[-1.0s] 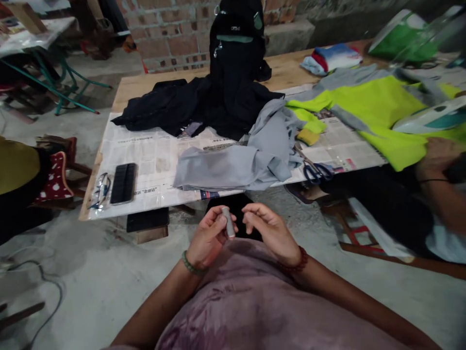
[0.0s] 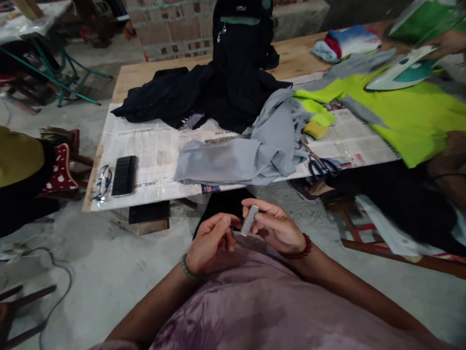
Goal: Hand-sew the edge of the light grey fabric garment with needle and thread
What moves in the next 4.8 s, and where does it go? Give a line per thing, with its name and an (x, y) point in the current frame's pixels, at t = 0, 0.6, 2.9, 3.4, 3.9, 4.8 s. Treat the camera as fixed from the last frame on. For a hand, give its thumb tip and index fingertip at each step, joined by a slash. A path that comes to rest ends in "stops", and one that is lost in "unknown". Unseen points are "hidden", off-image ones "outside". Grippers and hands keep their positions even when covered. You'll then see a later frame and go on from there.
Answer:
small grey thread spool: (249, 221) (242, 219) (289, 230) (283, 217) (274, 217) (284, 227)
length of thin grey thread: hidden hidden (248, 226) (251, 229) (252, 231) (238, 220)
left hand: (230, 217)/(240, 224) (237, 217)/(236, 222) (101, 256)/(98, 260) unknown
right hand: (256, 217)/(244, 203) (245, 218)/(241, 206) (272, 216)/(267, 216) (276, 215)/(271, 216) (265, 216)/(262, 217) (270, 213)/(265, 213)

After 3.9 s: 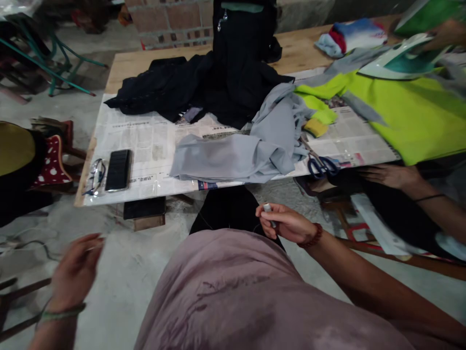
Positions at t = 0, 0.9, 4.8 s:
small grey thread spool: (270, 216) (279, 226) (321, 140)
length of thin grey thread: (248, 229) (234, 219) hidden
right hand: (261, 215)/(258, 216) (266, 213)/(261, 212) (316, 167)/(320, 158)

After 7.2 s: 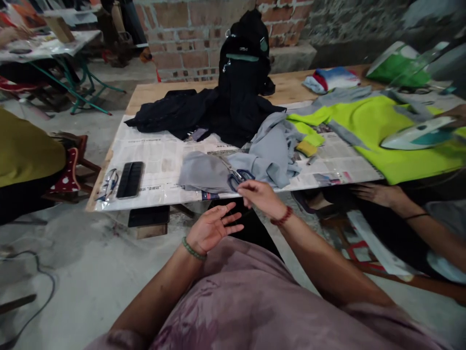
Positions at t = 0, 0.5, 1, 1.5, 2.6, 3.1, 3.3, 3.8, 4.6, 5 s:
length of thin grey thread: hidden (239, 212) (233, 209) (244, 220) hidden hidden (247, 218) (246, 219) hidden hidden
left hand: (228, 209)/(227, 211) (236, 210)/(235, 212) (218, 209)/(218, 208) (242, 226)/(239, 212) (240, 221)/(242, 219) (238, 218)/(238, 218) (242, 216)/(243, 219) (243, 217)/(243, 219) (227, 212)/(224, 218) (220, 211)/(219, 218)
right hand: (238, 189)/(236, 188) (243, 212)/(244, 215) (253, 215)/(254, 218) (252, 217)/(252, 220) (242, 222)/(244, 226) (248, 219)/(247, 212) (249, 216)/(248, 212) (248, 211)/(248, 216) (234, 181)/(235, 173) (240, 174)/(240, 175)

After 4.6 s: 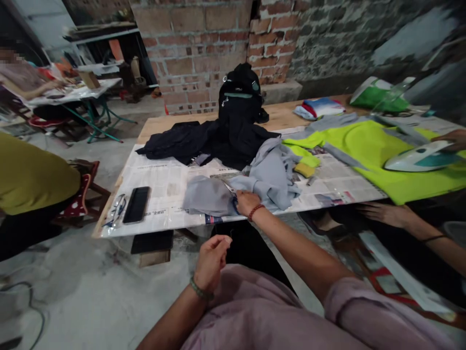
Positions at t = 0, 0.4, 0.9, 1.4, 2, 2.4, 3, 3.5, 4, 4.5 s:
blue-handled scissors: (232, 192) (242, 194) (274, 259) (268, 267) (301, 238) (313, 248) (248, 181) (327, 192) (321, 189) (323, 194)
left hand: (232, 238)/(229, 244) (225, 237)/(224, 244) (235, 236)/(234, 241) (239, 244)/(239, 249) (239, 245)/(238, 250) (240, 245)/(239, 252) (236, 250)/(236, 257) (239, 247)/(238, 254) stops
right hand: (237, 204)/(238, 196) (244, 198)/(243, 199) (279, 277)/(265, 261) (270, 283)/(258, 268) (291, 243)/(291, 237) (310, 244)/(307, 250) (247, 191)/(246, 182) (322, 195)/(328, 195) (318, 190)/(322, 188) (305, 181)/(302, 180)

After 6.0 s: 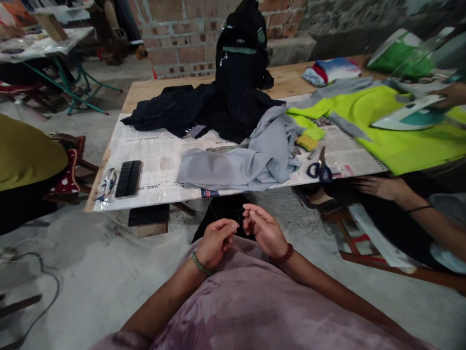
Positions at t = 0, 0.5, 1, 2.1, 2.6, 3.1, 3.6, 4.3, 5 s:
length of thin grey thread: (240, 223) (237, 224) (235, 219) (250, 218) (267, 216) (287, 213) (309, 211) (311, 203) (313, 197)
left hand: (238, 224)/(237, 227) (239, 224)/(237, 228) (228, 218)/(230, 214) (244, 212)/(242, 215) (236, 215)/(232, 219) (241, 202)/(240, 206) (311, 148)/(311, 148) (313, 138)/(314, 136) (312, 134)/(314, 135)
right hand: (251, 212)/(245, 208) (240, 224)/(238, 222) (243, 221)/(244, 225) (257, 221)/(255, 223) unknown

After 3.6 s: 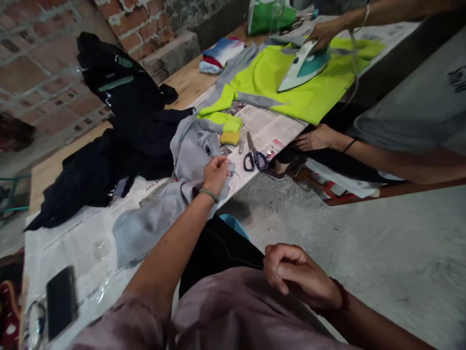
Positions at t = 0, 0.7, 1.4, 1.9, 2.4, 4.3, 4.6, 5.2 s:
length of thin grey thread: (240, 261) (246, 237) (250, 219) (244, 222) (257, 250) (252, 268) (250, 267) (253, 284)
sewing needle: hidden hidden hidden hidden (250, 243) hidden hidden (248, 281)
left hand: (227, 161)/(228, 159) (233, 138)/(233, 135) (231, 135)/(233, 135) (241, 141)/(242, 144) (247, 245)/(249, 243) unknown
right hand: (276, 266)/(275, 274) (277, 238)/(275, 246) (266, 233)/(267, 243) (267, 230)/(267, 237) (268, 237)/(266, 241) (269, 267)/(269, 271) (268, 271)/(266, 274) (260, 288)/(256, 289)

